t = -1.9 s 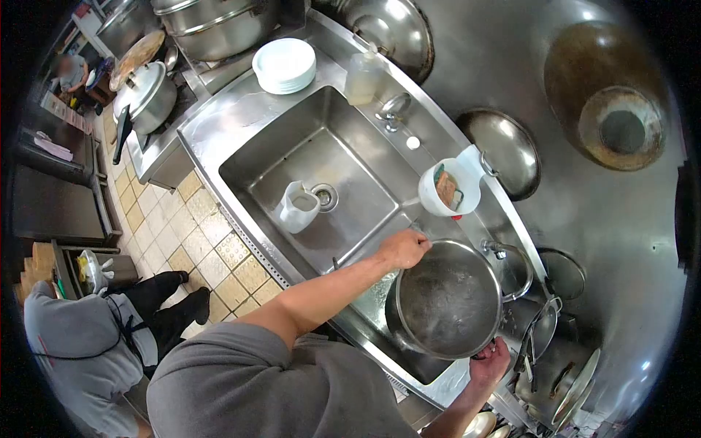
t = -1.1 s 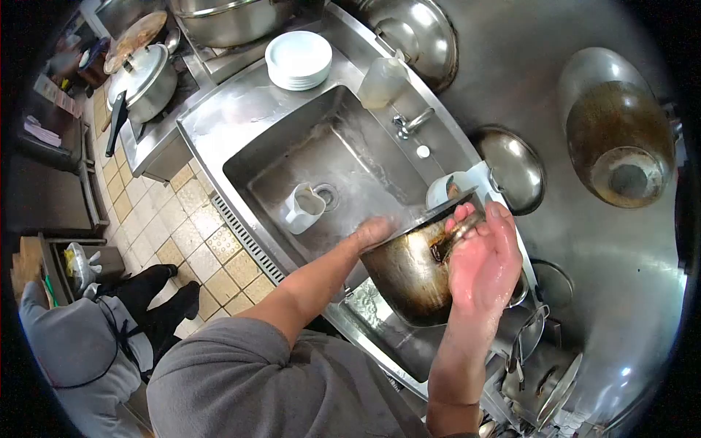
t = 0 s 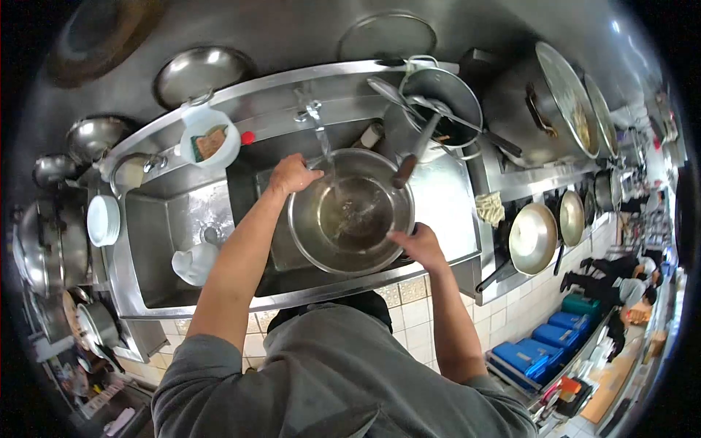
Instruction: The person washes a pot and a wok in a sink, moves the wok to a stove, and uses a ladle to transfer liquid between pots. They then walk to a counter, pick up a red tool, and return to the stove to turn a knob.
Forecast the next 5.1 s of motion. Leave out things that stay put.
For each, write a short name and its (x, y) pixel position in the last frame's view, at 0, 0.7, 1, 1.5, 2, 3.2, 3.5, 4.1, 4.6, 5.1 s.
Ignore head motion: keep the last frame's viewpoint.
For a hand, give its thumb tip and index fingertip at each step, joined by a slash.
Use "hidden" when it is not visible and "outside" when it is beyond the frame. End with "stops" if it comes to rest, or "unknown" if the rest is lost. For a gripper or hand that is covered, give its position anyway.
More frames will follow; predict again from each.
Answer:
steel two-handled pot with scorched base: (352, 212) (379, 195) (374, 199) (396, 208) (349, 203) (313, 214) (332, 222) (401, 212) (392, 235) (420, 275)
left hand: (320, 172)/(302, 162) (339, 150)/(322, 137) (334, 153)/(323, 143) (348, 151)/(343, 139) (268, 208)/(270, 214) (244, 198)/(248, 198) (239, 179)/(244, 179) (351, 179)/(355, 180) (343, 207)/(347, 208) (356, 233)/(356, 232)
right hand: (393, 231)/(401, 229) (400, 230)/(399, 231) (402, 229)/(400, 232) (420, 240)/(411, 244) (376, 165)/(374, 162) (360, 169)/(357, 171) (390, 195)/(387, 196) (316, 251)/(321, 231) (286, 257)/(281, 249) (360, 368)/(361, 361)

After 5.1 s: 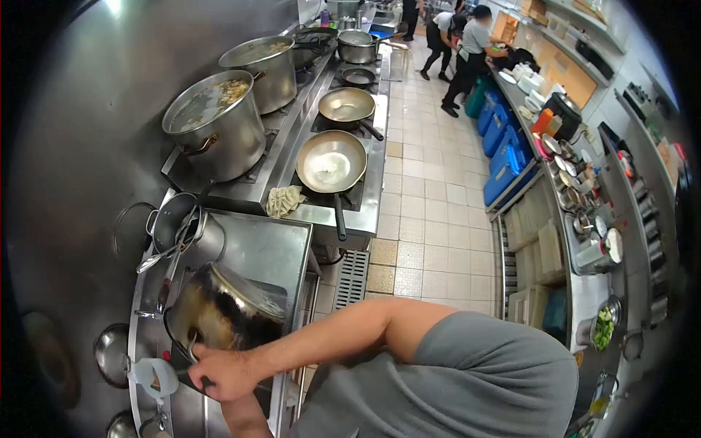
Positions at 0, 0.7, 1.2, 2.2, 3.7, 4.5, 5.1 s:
steel two-handled pot with scorched base: (223, 312) (248, 346) (299, 255) (359, 85) (350, 94) stops
steel wok with black handle: (346, 106) (346, 106) (352, 100) (480, 102) (260, 257) stops
left hand: (220, 331)/(227, 329) (196, 387)/(184, 405) (219, 298)/(226, 334) (336, 107)/(344, 106) (317, 258)/(319, 257) (225, 276)/(208, 282) (470, 370)/(473, 372)
right hand: (212, 387)/(204, 383) (355, 174)/(350, 173) (372, 115)/(378, 118) (505, 127)/(508, 127) (350, 231)/(337, 232) (368, 162)/(365, 165) (342, 293)/(340, 296)

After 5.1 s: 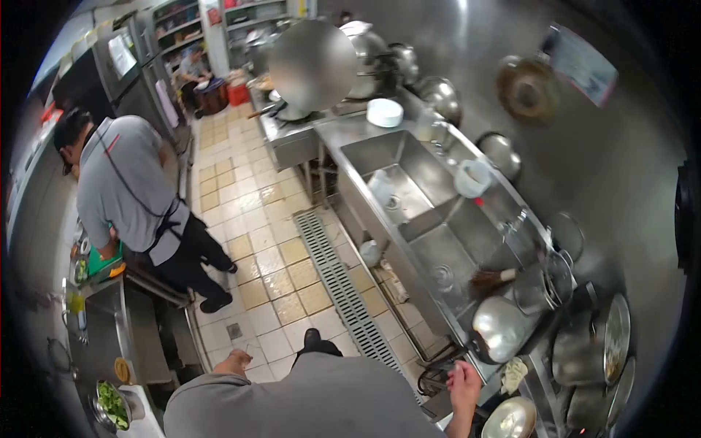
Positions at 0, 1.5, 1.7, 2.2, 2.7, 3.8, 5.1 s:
long steel ladle with wooden handle: hidden (275, 95) (277, 98) (256, 108) (240, 154) (482, 249) (485, 269)
left hand: (249, 363)/(243, 361) (253, 106)/(249, 100) (259, 108)/(256, 109) (235, 122)/(232, 123) (220, 181)/(218, 182) (475, 242)/(471, 249) (502, 265)/(498, 267)
right hand: (458, 368)/(455, 365) (315, 183)/(316, 188) (298, 238)/(299, 243) (299, 221)/(303, 227) (290, 336)/(283, 344) (469, 247)/(466, 251) (478, 285)/(490, 283)

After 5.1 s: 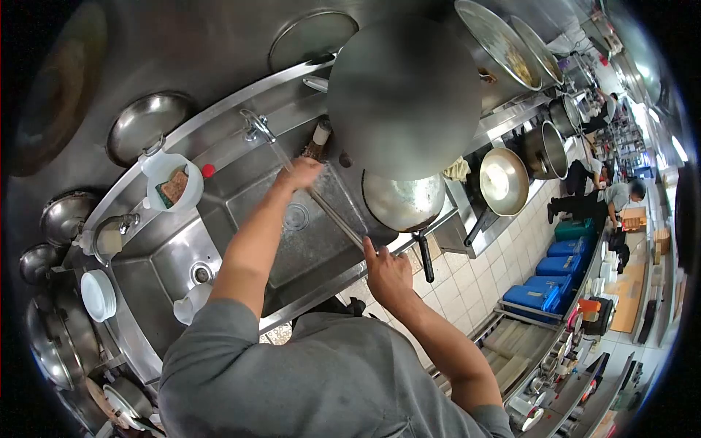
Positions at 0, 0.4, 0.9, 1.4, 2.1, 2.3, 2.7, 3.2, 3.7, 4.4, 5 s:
long steel ladle with wooden handle: (334, 217) (320, 221) (297, 190) (405, 277) (509, 348) (532, 324) (570, 276) (607, 170) (588, 91) (585, 87) (605, 101)
left hand: (321, 167)/(319, 168) (312, 176)/(310, 177) (268, 150)/(265, 140) (274, 124)/(268, 112) (321, 239)/(310, 240) (327, 253)/(310, 251) (391, 223)/(379, 224) (482, 247)/(481, 256) (519, 304)/(517, 311) (511, 301)/(505, 305) (496, 309)/(490, 310)
right hand: (376, 264)/(372, 237) (319, 245)/(323, 242) (288, 182)/(286, 185) (433, 311)/(433, 289) (497, 350)/(496, 352) (521, 329)/(521, 331) (567, 279)/(566, 280) (603, 183)/(602, 177) (587, 96)/(588, 98) (585, 85)/(586, 87) (609, 96)/(609, 97)

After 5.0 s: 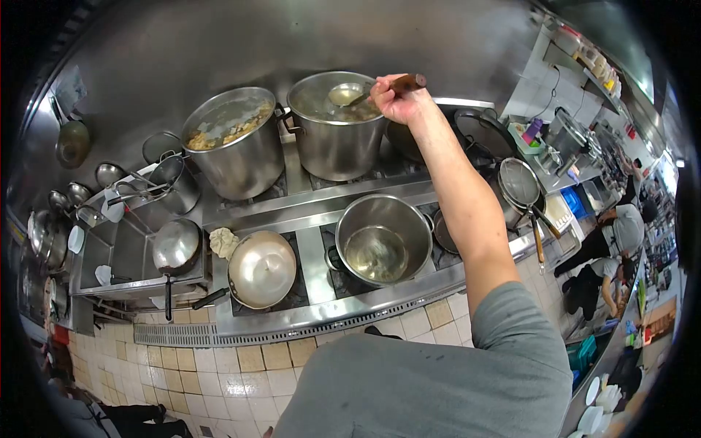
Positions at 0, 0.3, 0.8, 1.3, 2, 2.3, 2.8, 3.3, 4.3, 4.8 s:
long steel ladle with wooden handle: (372, 93) (383, 100) (425, 245) (434, 291) (421, 278) (443, 264) (400, 113) (359, 113) (369, 86) (411, 107)
left hand: (265, 418)/(265, 417) (238, 407)/(240, 407) (232, 393)/(233, 394) (235, 368)/(240, 372) (329, 242)/(328, 255) (323, 239)/(325, 246) (284, 386)/(285, 389) outside (297, 423)/(293, 422) (271, 390)/(271, 391)
right hand: (383, 76)/(385, 79) (397, 83)/(379, 98) (453, 250)/(429, 253) (442, 319)/(443, 302) (440, 324)/(442, 316) (455, 296)/(453, 294) (405, 130)/(403, 125) (363, 103)/(364, 109) (379, 70)/(364, 83) (430, 98)/(407, 109)

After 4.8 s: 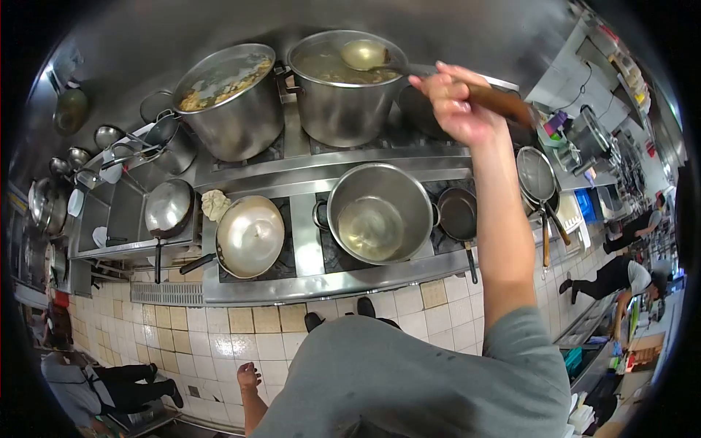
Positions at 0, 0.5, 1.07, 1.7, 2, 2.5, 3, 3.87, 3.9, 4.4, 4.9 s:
long steel ladle with wooden handle: (422, 72) (430, 254) (438, 250) (392, 64) (366, 60) (354, 60) (366, 59) (368, 49) (370, 48) (396, 54) (444, 178)
left hand: (252, 361)/(252, 361) (251, 368)/(251, 368) (248, 361)/(248, 363) (268, 390)/(270, 391) (277, 397)/(279, 398) (269, 390)/(272, 391) (265, 385)/(267, 387) (267, 388)/(270, 389) (266, 388)/(269, 389) (263, 389)/(266, 390) (256, 376)/(258, 378)
right hand: (447, 64)/(417, 74) (462, 262)/(436, 265) (450, 291)/(451, 269) (396, 76)/(398, 76) (366, 54)/(371, 56) (368, 48)/(359, 59) (367, 61)/(371, 68) (380, 33)/(364, 47) (382, 32)/(365, 47) (416, 35)/(387, 50) (484, 182)/(444, 184)

